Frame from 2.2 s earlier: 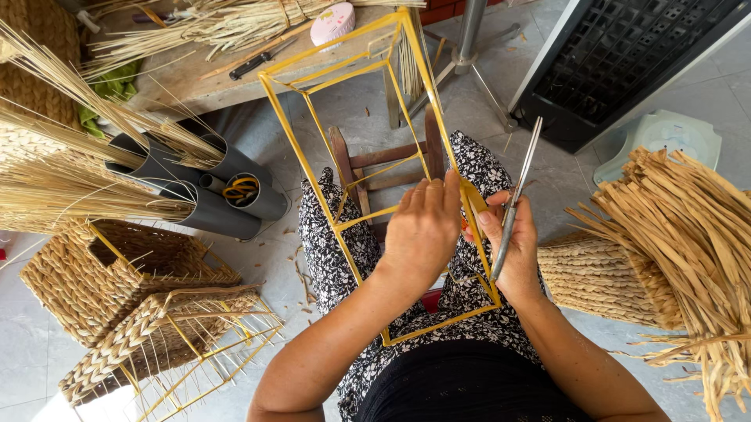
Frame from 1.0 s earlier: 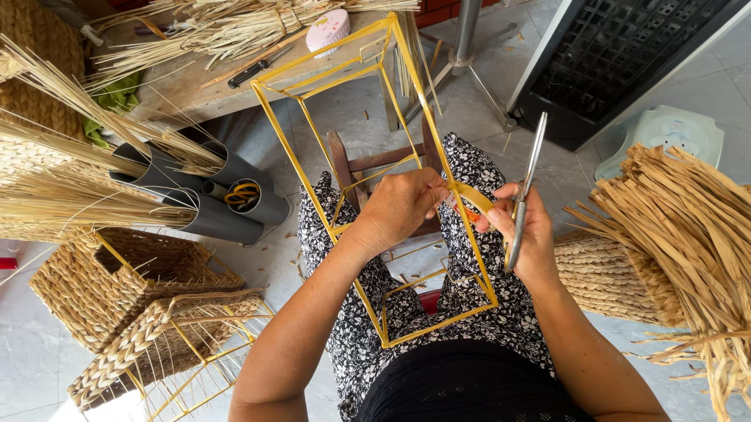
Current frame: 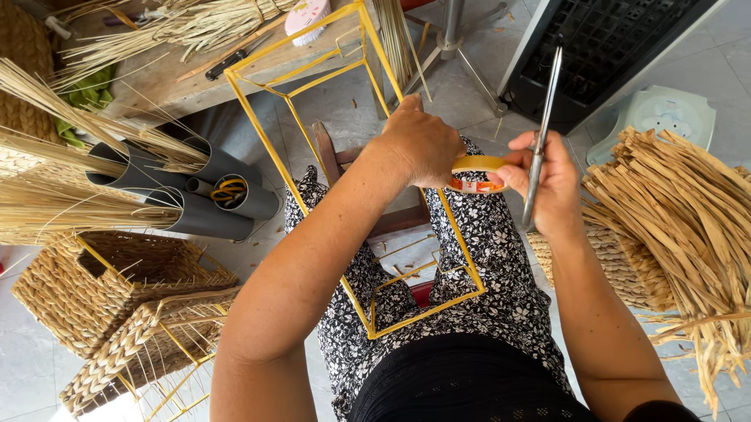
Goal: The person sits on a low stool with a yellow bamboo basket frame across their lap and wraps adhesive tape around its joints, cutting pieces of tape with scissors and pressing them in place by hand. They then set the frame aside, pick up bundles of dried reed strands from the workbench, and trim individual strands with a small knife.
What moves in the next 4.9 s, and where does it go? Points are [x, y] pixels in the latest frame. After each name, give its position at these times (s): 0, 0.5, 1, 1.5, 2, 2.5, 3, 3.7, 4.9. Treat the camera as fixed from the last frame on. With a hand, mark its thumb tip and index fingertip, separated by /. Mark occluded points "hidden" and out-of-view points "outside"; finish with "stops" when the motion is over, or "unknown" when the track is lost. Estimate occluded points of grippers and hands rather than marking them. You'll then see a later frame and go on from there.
yellow basket frame: [350, 166] [349, 165] [352, 165] [351, 165] [353, 165] [358, 166] [358, 164] [362, 157] [362, 157]
roll of yellow tape: [478, 173] [474, 163] [480, 160] [480, 162] [480, 160] [499, 65] [307, 140] [375, 245] [426, 275]
metal scissors: [541, 141] [530, 214] [482, 239] [474, 230] [473, 227] [483, 191] [436, 123] [483, 158] [455, 231]
left hand: [435, 174]/[448, 170] [442, 164]/[455, 162] [448, 166]/[463, 157] [450, 165]/[463, 155] [447, 166]/[463, 156] [460, 109]/[468, 95] [318, 194]/[310, 187] [356, 295]/[354, 279] [404, 273]/[408, 258]
right hand: [502, 171]/[515, 147] [506, 250]/[505, 207] [459, 255]/[454, 222] [454, 243]/[448, 216] [449, 245]/[448, 211] [461, 210]/[465, 192] [424, 150]/[440, 134] [449, 179]/[460, 156] [441, 255]/[434, 234]

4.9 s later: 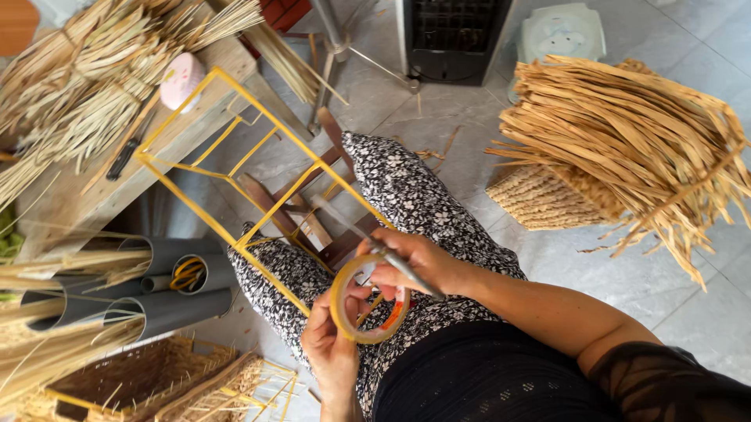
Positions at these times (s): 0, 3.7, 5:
yellow basket frame: [270, 199] [274, 190] [356, 88]
left hand: [351, 305]/[350, 288] [285, 296]/[300, 247] [310, 294]/[303, 278]
right hand: [373, 276]/[361, 257] [209, 21]/[201, 7] [435, 149]/[424, 130]

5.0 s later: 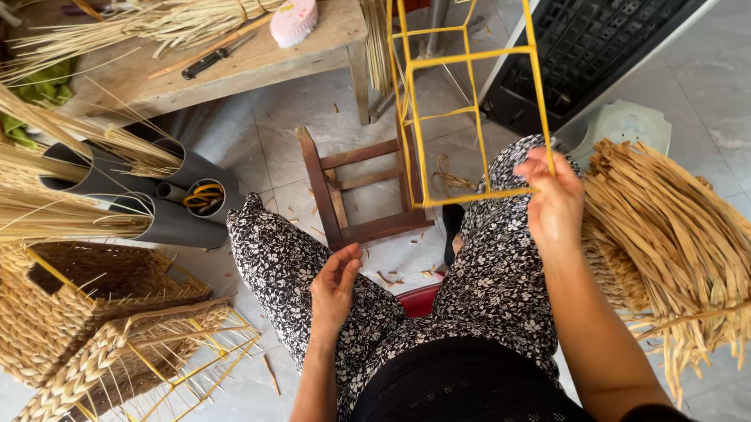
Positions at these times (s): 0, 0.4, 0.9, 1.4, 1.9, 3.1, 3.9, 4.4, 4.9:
yellow basket frame: [469, 94] [465, 118] [470, 121] [465, 93] [463, 84] [453, 72] stops
small dark wooden stool: [364, 188] [364, 188] [366, 171] [367, 175] [363, 169] [351, 172] stops
red plastic stool: [419, 301] [419, 301] [419, 301] [419, 301] [419, 301] [413, 303] [383, 255] stops
left hand: [359, 259]/[356, 243] [385, 252]/[377, 236] [382, 234]/[372, 214] [383, 224]/[372, 198] [380, 183]/[357, 171] [404, 279]/[398, 284] [385, 223]/[383, 234] [290, 76]/[289, 70] [198, 40]/[188, 34]
right hand: [534, 177]/[533, 156] [523, 111]/[515, 96] [506, 25]/[494, 53] outside [482, 9]/outside [405, 45]/[400, 32] [375, 26]/[369, 25] [358, 53]/[351, 52] [306, 63]/[299, 63]

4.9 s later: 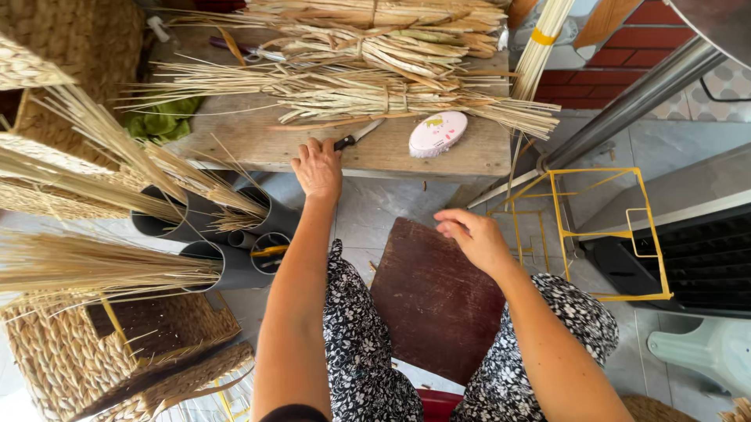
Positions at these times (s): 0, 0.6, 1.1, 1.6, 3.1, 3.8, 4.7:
small black-handled knife: [352, 138] [452, 218] [457, 203] stops
tied bundle of dried flat reeds: [370, 96] [370, 96] [388, 93] hidden [400, 10] stops
bunch of thin pale reed strands: [287, 82] [287, 82] [287, 82] [287, 82] [287, 82] [287, 82] [342, 92]
flat dried reed strip: hidden hidden hidden [430, 87] [413, 93] [416, 114] [375, 121]
left hand: [341, 152]/[332, 142] [432, 166]/[427, 162] [394, 102]/[395, 74] unknown
right hand: [449, 223]/[440, 216] [447, 183]/[437, 184] [452, 174]/[443, 176] stops

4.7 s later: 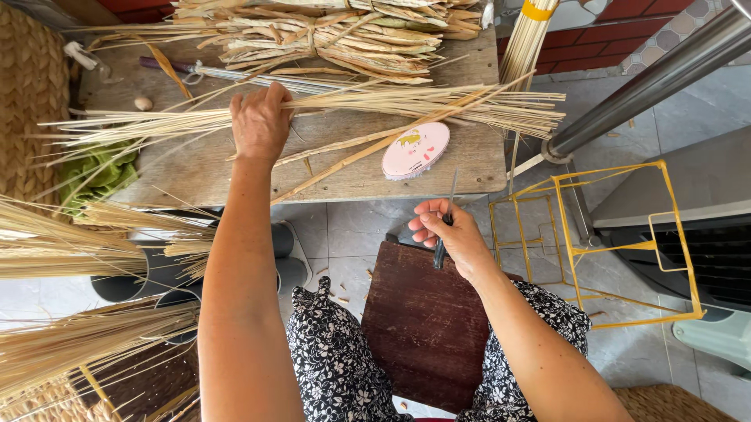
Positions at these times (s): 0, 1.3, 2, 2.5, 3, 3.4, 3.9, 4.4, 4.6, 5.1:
small black-handled knife: [446, 223] [455, 232] [494, 258] [530, 366] outside outside outside outside outside [497, 412]
bunch of thin pale reed strands: [299, 108] [217, 63] [309, 321] outside outside outside outside outside outside outside
single thin reed strand: hidden hidden hidden [261, 326] [323, 308] [337, 381] outside hidden hidden hidden
single thin reed strand: hidden hidden hidden hidden hidden [167, 172] [167, 172] [167, 172] [176, 153] [108, 225]
left hand: [296, 104]/[290, 96] [219, 41]/[230, 36] [438, 209]/[436, 199] [494, 396]/[481, 357] [292, 340]/[269, 308] [336, 401]/[327, 378] outside [118, 221]/[93, 199] [139, 197]/[113, 170] [63, 299]/[67, 297]
right hand: [424, 214]/[419, 213] [436, 214]/[429, 213] [476, 254]/[470, 220] [538, 339]/[523, 332] outside/[510, 417] outside outside outside [487, 421]/outside [470, 400]/[465, 405]

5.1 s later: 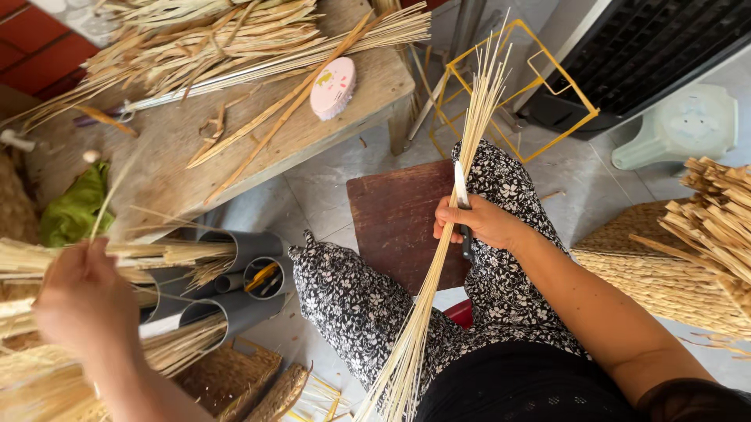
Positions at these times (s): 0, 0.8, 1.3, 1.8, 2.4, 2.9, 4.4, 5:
small black-handled knife: [464, 211] [539, 232] [535, 230] [537, 233] [542, 244] [594, 243] [704, 277] outside
bunch of thin pale reed strands: [446, 237] [512, 273] [507, 277] [507, 280] [509, 299] [522, 267] [517, 248] [516, 248]
single thin reed strand: [108, 202] [444, 220] [299, 297] [319, 303] [356, 234] [496, 257] [456, 147] [471, 154]
left hand: [97, 253]/[100, 255] [461, 351]/[467, 339] [346, 354]/[350, 325] [362, 385]/[366, 352] [450, 420]/[460, 410] [497, 366]/[504, 359] [496, 351]/[504, 342] [496, 349]/[503, 341]
right hand: [441, 212]/[443, 223] [517, 228]/[509, 234] [514, 226]/[506, 231] [517, 231]/[508, 234] [522, 252]/[503, 240] [568, 237]/[549, 232] [697, 275]/[698, 257] outside

